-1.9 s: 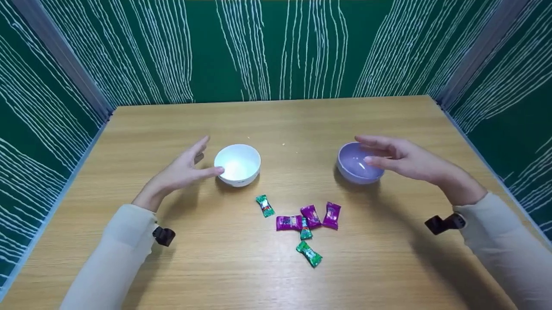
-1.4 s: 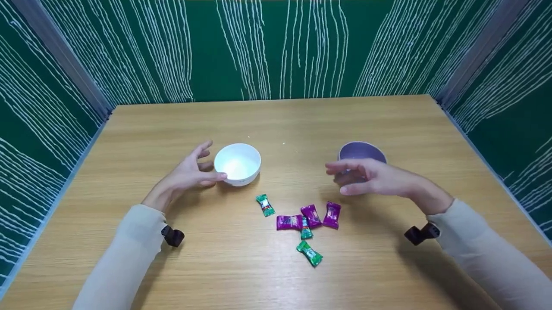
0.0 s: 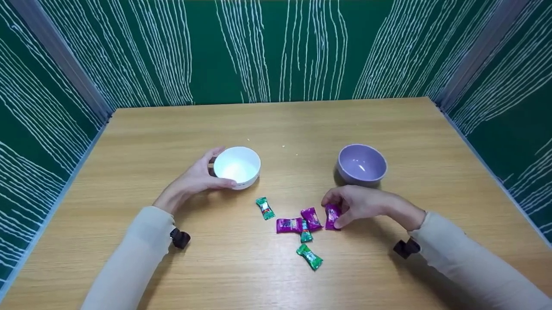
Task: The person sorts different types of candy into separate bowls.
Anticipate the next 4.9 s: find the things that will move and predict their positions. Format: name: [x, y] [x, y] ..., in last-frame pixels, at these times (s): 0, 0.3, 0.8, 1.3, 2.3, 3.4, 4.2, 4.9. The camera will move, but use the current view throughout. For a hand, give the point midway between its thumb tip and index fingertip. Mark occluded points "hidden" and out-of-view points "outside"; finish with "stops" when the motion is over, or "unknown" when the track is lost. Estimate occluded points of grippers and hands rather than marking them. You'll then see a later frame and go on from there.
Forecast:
purple wrapped candy: [332, 217] [332, 213] [319, 200] [289, 186] [251, 165] [235, 181] stops
right hand: [340, 215] [339, 212] [325, 201] [296, 182] [259, 154] [248, 155] [285, 174] [322, 205]

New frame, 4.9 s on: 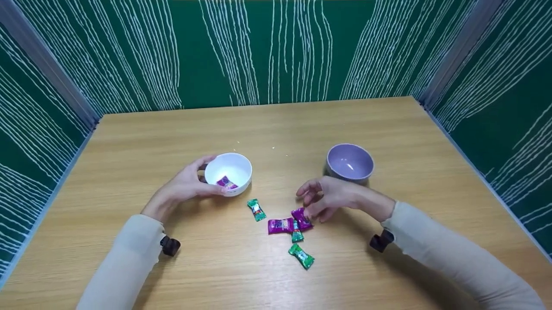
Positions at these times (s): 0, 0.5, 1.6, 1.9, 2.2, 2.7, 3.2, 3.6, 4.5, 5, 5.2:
purple wrapped candy: [302, 220] [302, 219] [299, 206] [294, 205] [291, 203] [277, 194] [258, 181] [239, 170] [225, 169] [226, 179] [226, 179]
right hand: [312, 204] [311, 209] [308, 207] [302, 203] [297, 200] [283, 190] [262, 176] [245, 161] [236, 158] [238, 157] [245, 159]

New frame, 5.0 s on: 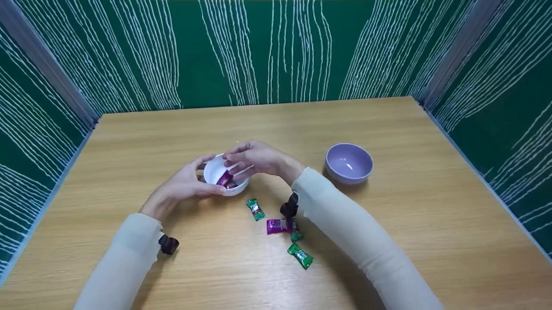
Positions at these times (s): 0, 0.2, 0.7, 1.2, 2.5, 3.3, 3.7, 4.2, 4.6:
purple wrapped candy: [279, 226] [279, 226] [279, 226] [279, 226] [280, 221] [278, 215] [270, 204] [261, 181] [252, 172]
right hand: [237, 157] [245, 158] [267, 178] [276, 207] [284, 219] [281, 212] [270, 200] [263, 175] [255, 164]

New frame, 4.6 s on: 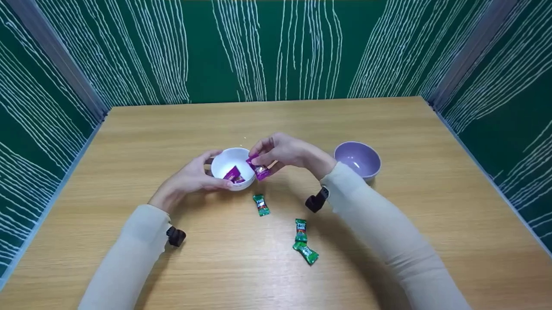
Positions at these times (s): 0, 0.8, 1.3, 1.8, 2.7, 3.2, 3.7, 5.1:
purple wrapped candy: [259, 168] [239, 165] [238, 174] stops
left hand: [239, 164] [238, 164] [238, 165] [238, 164] [243, 168] [262, 194] [273, 199] [290, 213]
right hand: [263, 160] [249, 155] [247, 152] [250, 149] [324, 136] [361, 145] [376, 150] [377, 154]

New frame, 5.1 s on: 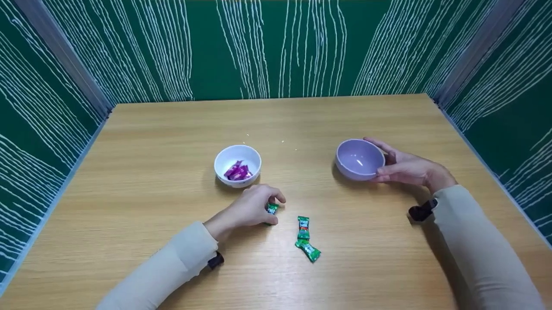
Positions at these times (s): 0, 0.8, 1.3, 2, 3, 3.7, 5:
green wrapped candy: [271, 211] [283, 197] [298, 185] [318, 171] [342, 156] [354, 156] [356, 167]
left hand: [293, 211] [304, 193] [318, 182] [339, 168] [360, 153] [368, 147] [337, 193]

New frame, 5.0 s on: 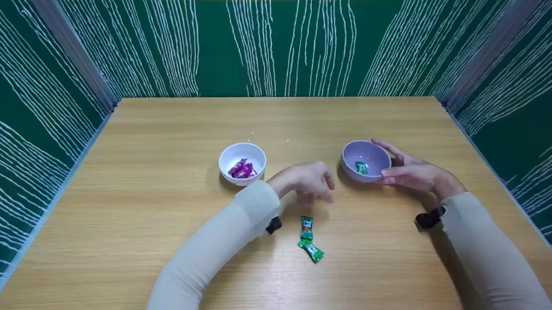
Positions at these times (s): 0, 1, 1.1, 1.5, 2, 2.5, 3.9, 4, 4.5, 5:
green wrapped candy: [307, 228] [306, 224] [305, 224] [311, 221] [318, 204] [322, 195] [353, 159] [356, 157] [358, 159] [355, 167]
left hand: [343, 194] [317, 226] [316, 227] [321, 225] [331, 211] [336, 197] [366, 156] [369, 153] [370, 146] [369, 147]

